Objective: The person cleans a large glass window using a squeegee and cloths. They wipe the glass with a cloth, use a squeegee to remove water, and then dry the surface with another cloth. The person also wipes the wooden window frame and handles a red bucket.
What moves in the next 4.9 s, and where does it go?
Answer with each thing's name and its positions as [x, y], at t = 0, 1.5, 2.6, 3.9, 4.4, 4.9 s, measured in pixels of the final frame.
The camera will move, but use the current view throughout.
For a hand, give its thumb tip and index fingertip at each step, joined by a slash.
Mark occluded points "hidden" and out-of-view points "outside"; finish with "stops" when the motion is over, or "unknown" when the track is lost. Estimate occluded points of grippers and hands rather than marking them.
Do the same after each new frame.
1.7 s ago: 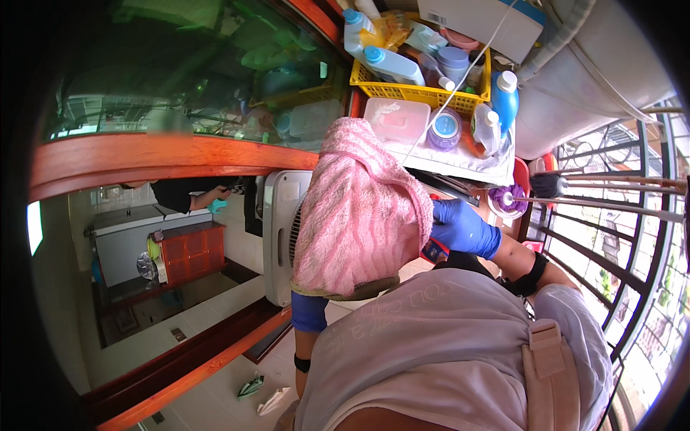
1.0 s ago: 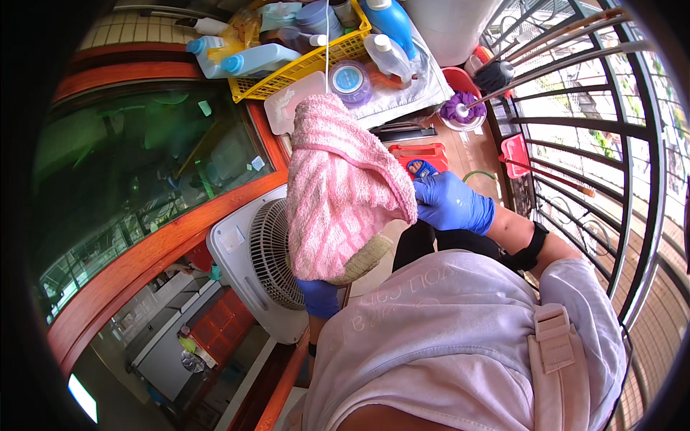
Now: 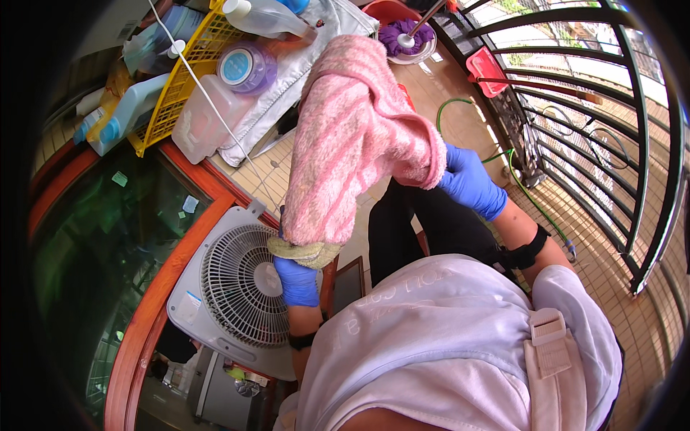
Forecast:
pink striped towel: [354, 140] [502, 86] [602, 185] [610, 194] [591, 139] [532, 121]
olive green cloth: [305, 252] [335, 153] [450, 127] [493, 182] [469, 216] [451, 221]
left hand: [272, 226]/[291, 202] [300, 151]/[300, 127] [440, 96]/[455, 80] [502, 168]/[515, 151] [472, 209]/[483, 188] [437, 221]/[444, 198]
right hand: [420, 171]/[417, 149] [524, 122]/[525, 109] [588, 210]/[589, 208] [602, 217]/[600, 208] [584, 165]/[583, 156] [547, 148]/[545, 138]

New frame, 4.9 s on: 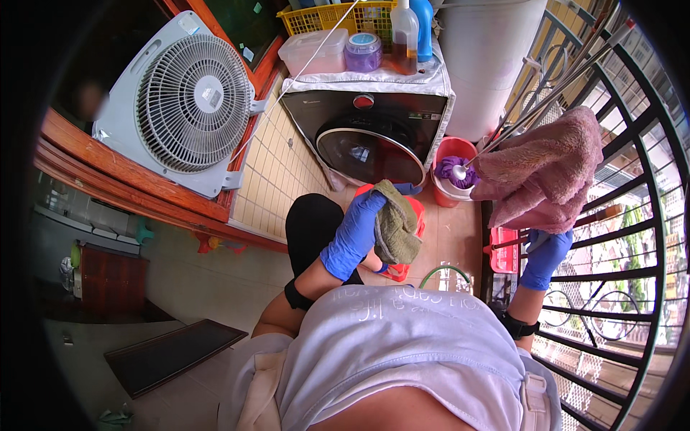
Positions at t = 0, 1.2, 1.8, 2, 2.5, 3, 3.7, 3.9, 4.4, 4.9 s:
pink striped towel: [544, 172] [425, 227] [318, 246] [334, 226] [337, 145] [376, 153] [455, 183] [427, 164] [427, 168] [363, 140]
olive green cloth: [397, 226] [331, 278] [266, 299] [288, 291] [340, 283] [347, 263] [353, 239] [352, 243] [383, 245] [351, 281]
pale yellow squeegee with gray handle: hidden hidden hidden [373, 254] [365, 154] hidden hidden hidden hidden [384, 152]
red plastic stool: [397, 253] [397, 253] [397, 253] [397, 253] [397, 253] [397, 253] [397, 253] [380, 180] [362, 191] [325, 231]
left hand: [386, 185]/[410, 189] [318, 256]/[340, 254] [254, 278]/[269, 274] [272, 273]/[289, 270] [322, 271]/[334, 268] [336, 251]/[346, 250] [386, 235]/[382, 221] [387, 237]/[381, 221] [382, 240]/[377, 231] [353, 269]/[347, 268]
right hand: [556, 220]/[555, 207] [445, 266]/[445, 259] [345, 273]/[351, 265] [358, 253]/[364, 243] [360, 157]/[364, 154] [399, 171]/[400, 173] [464, 201]/[465, 201] [446, 186]/[444, 189] [444, 188]/[443, 193] [377, 153]/[385, 153]

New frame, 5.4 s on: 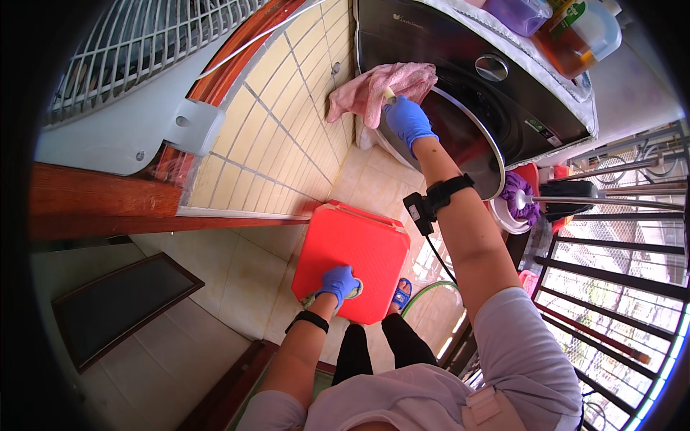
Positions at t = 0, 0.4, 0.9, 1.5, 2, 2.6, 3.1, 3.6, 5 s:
pink striped towel: [377, 88] [367, 93] [355, 112] [474, 144] [460, 118] [501, 172] [417, 132] [467, 171] [390, 121]
olive green cloth: [351, 291] [342, 296] [342, 298] [339, 301] [341, 299] [342, 299] [343, 299] [351, 296] [346, 299]
pale yellow squeegee with gray handle: [389, 97] [405, 118] [391, 146] [478, 184] [435, 143] [486, 182] [412, 148] [446, 168] [400, 142]
round washing machine door: [453, 140] [453, 140] [453, 140] [436, 123] stops
right hand: [387, 105]/[394, 105] [396, 133]/[404, 125] [379, 155]/[378, 162] [467, 184]/[467, 188] [411, 136]/[415, 139] [477, 168]/[477, 173] [401, 140]/[404, 148] [446, 159]/[448, 160] [413, 130]/[414, 136]

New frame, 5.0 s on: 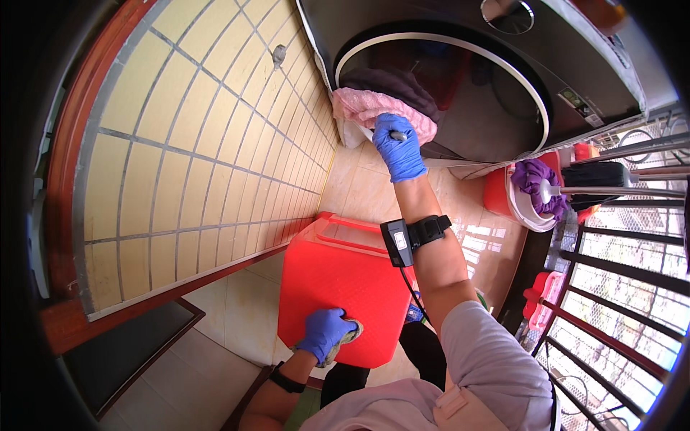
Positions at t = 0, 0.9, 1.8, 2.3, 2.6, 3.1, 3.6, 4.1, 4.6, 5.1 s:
pink striped towel: [379, 109] [602, 132] [393, 406] [142, 381] [140, 373] [89, 347] [47, 280] [44, 218] hidden [62, 140]
olive green cloth: [345, 337] [338, 345] outside [179, 403] [174, 405] [109, 368] [59, 309] hidden hidden [57, 158]
pale yellow squeegee with gray handle: [397, 135] [600, 179] outside [185, 423] [170, 419] [120, 383] [62, 305] hidden [69, 178] [62, 159]
red plastic stool: [345, 293] [332, 283] stops
left hand: [356, 325]/[343, 316] [347, 342]/[331, 320] [307, 419]/[281, 387] [172, 400]/[172, 386] [156, 388]/[159, 377] [87, 350]/[85, 336] unknown
right hand: [412, 118]/[414, 125] [604, 196]/[604, 200] outside outside outside [144, 418]/[147, 415] [70, 328]/[73, 330] [50, 261]/[54, 258] [68, 231]/[75, 224] [57, 224]/[60, 209]

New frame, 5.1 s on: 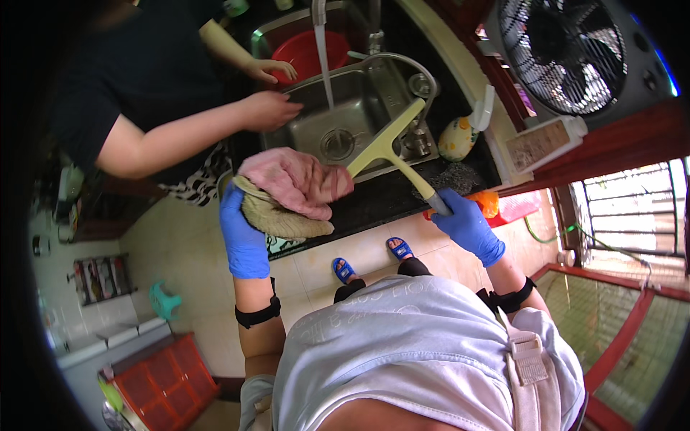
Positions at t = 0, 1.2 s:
pink striped towel: [295, 181] [321, 186]
olive green cloth: [278, 215] [297, 214]
pale yellow squeegee with gray handle: [399, 162] [458, 51]
left hand: [237, 185]/[245, 173] [277, 175]/[285, 169]
right hand: [437, 216]/[436, 198] [497, 74]/[494, 65]

